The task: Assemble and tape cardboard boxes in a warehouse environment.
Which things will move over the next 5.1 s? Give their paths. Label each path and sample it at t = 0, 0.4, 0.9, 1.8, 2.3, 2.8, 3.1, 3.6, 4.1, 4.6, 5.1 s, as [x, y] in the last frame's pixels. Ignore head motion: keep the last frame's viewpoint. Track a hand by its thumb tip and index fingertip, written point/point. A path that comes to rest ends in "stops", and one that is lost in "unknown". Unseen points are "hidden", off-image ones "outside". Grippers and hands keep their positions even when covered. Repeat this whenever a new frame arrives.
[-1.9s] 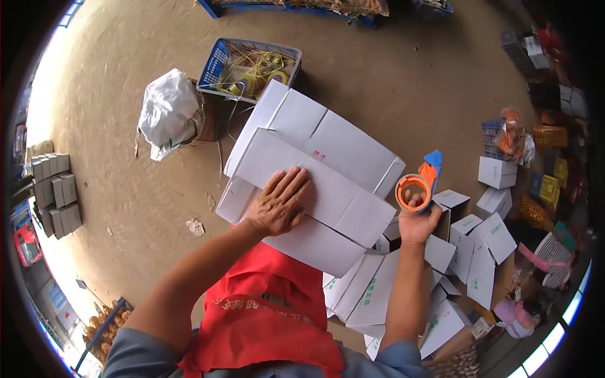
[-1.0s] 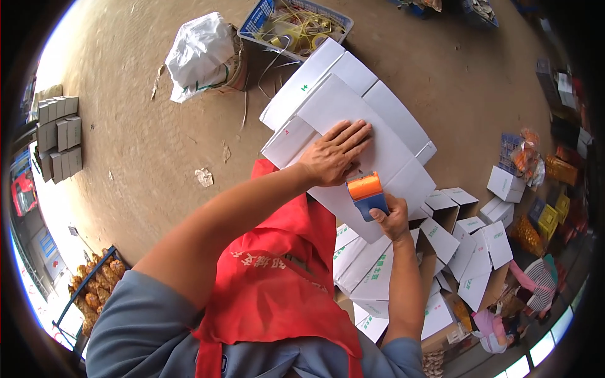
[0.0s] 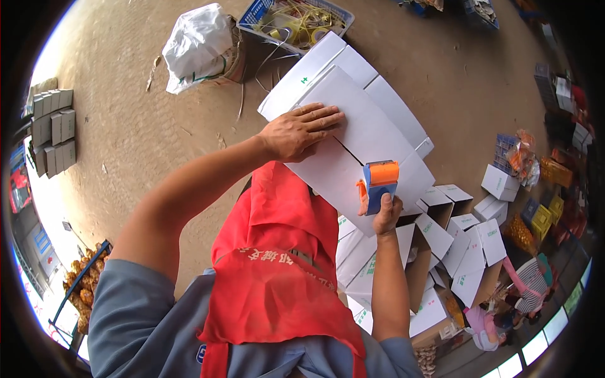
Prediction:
white cardboard box: [357, 151] [354, 148] [341, 140] stops
blue and orange tape dispenser: [379, 186] [364, 159] [362, 160] [361, 162] [360, 165] [350, 155] [351, 160] stops
left hand: [312, 148]/[336, 129] [317, 152]/[341, 130] [328, 158]/[343, 133] [341, 153]/[347, 147] [344, 144]/[343, 153] [314, 123]/[316, 133] [289, 109]/[292, 122] [292, 105]/[295, 118] [301, 106]/[293, 115] [282, 87]/[281, 99] [299, 102]/[298, 112]
right hand: [388, 195]/[368, 201] [382, 162]/[363, 175] [375, 162]/[363, 181] [375, 170]/[361, 178] [369, 177]/[360, 173] [364, 168]/[360, 171] [366, 172]/[361, 175] [362, 169]/[365, 178] [360, 166]/[365, 178] [362, 168]/[363, 174] [360, 168]/[362, 174]

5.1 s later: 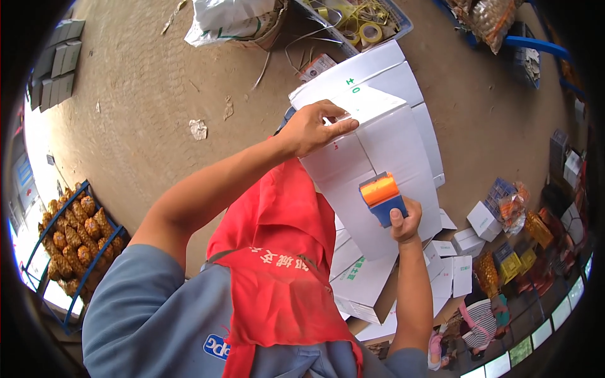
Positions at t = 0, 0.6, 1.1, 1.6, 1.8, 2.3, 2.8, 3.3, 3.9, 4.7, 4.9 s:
white cardboard box: [371, 163] [372, 163] [371, 160] [375, 169] [377, 173] [380, 178] [382, 183] stops
blue and orange tape dispenser: [383, 198] [383, 196] [383, 196] [380, 190] [381, 194] [404, 246] [403, 239] [404, 240] [409, 252] [411, 248] [411, 246]
left hand: [352, 119]/[342, 123] [352, 123]/[346, 125] [344, 111]/[348, 105] [351, 176]/[372, 144] [352, 177]/[371, 142] unknown
right hand: [393, 209]/[386, 206] [392, 208]/[386, 206] [393, 206]/[388, 207] [390, 204]/[383, 207] [388, 212]/[386, 213] [408, 256]/[406, 257] [406, 250]/[404, 251] [408, 248]/[406, 255] [414, 260]/[411, 269] [415, 254]/[415, 267] [414, 250]/[417, 265]

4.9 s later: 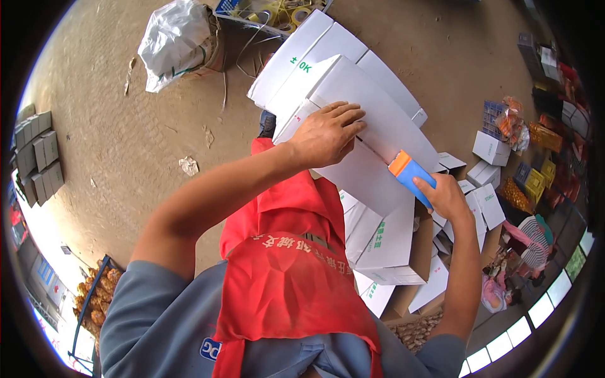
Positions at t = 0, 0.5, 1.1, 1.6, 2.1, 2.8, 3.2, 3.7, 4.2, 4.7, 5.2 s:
white cardboard box: [356, 134] [359, 137] [358, 136] [354, 135] [353, 136] [351, 138] [365, 133] [366, 134] [368, 137] [362, 133] [373, 122]
blue and orange tape dispenser: [411, 177] [419, 188] [424, 195] [424, 184] [340, 90] [182, 28] outside [512, 223] [485, 250] [497, 276] [466, 315]
nearly empty tape roll: hidden hidden hidden hidden hidden [176, 43] outside [492, 219] [469, 243] [481, 270] [437, 305]
left hand: [349, 137]/[361, 124] [346, 137]/[361, 122] [344, 137]/[359, 121] [315, 135]/[301, 93] [324, 144]/[301, 111] [327, 146]/[305, 112] [332, 149]/[310, 115] [334, 134]/[319, 86] [322, 91]/[325, 89] [289, 77]/[294, 80] [403, 357]/[480, 340]
right hand: [415, 179]/[427, 195] [424, 190]/[436, 208] [436, 200]/[428, 212] [447, 193]/[423, 199] [383, 83]/[371, 126] outside/[195, 31] unknown

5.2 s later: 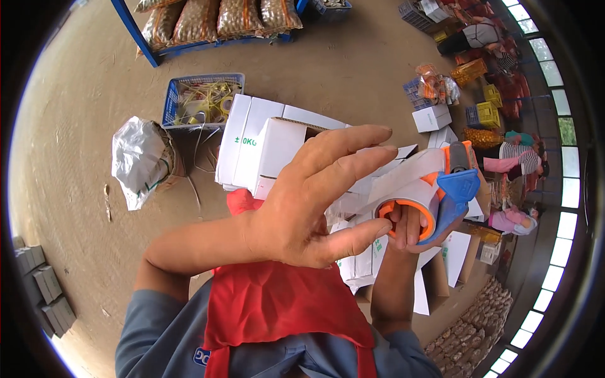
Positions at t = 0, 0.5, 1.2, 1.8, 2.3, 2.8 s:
blue and orange tape dispenser: [437, 198] [417, 209] [359, 212] [345, 223] [442, 201] [440, 169]
nearly empty tape roll: [406, 210] [385, 207] [336, 185] [312, 198] [129, 131] [246, 211]
left hand: [369, 218]/[388, 157] [384, 223]/[377, 188] [325, 221]/[318, 160] [299, 224]/[284, 161] [86, 165]/[120, 119] [250, 220]/[248, 189]
right hand: [465, 214]/[432, 184] [435, 264]/[390, 214] [378, 239]/[378, 194] [340, 209]/[351, 193] [425, 193]/[414, 173] [422, 170]/[419, 151]

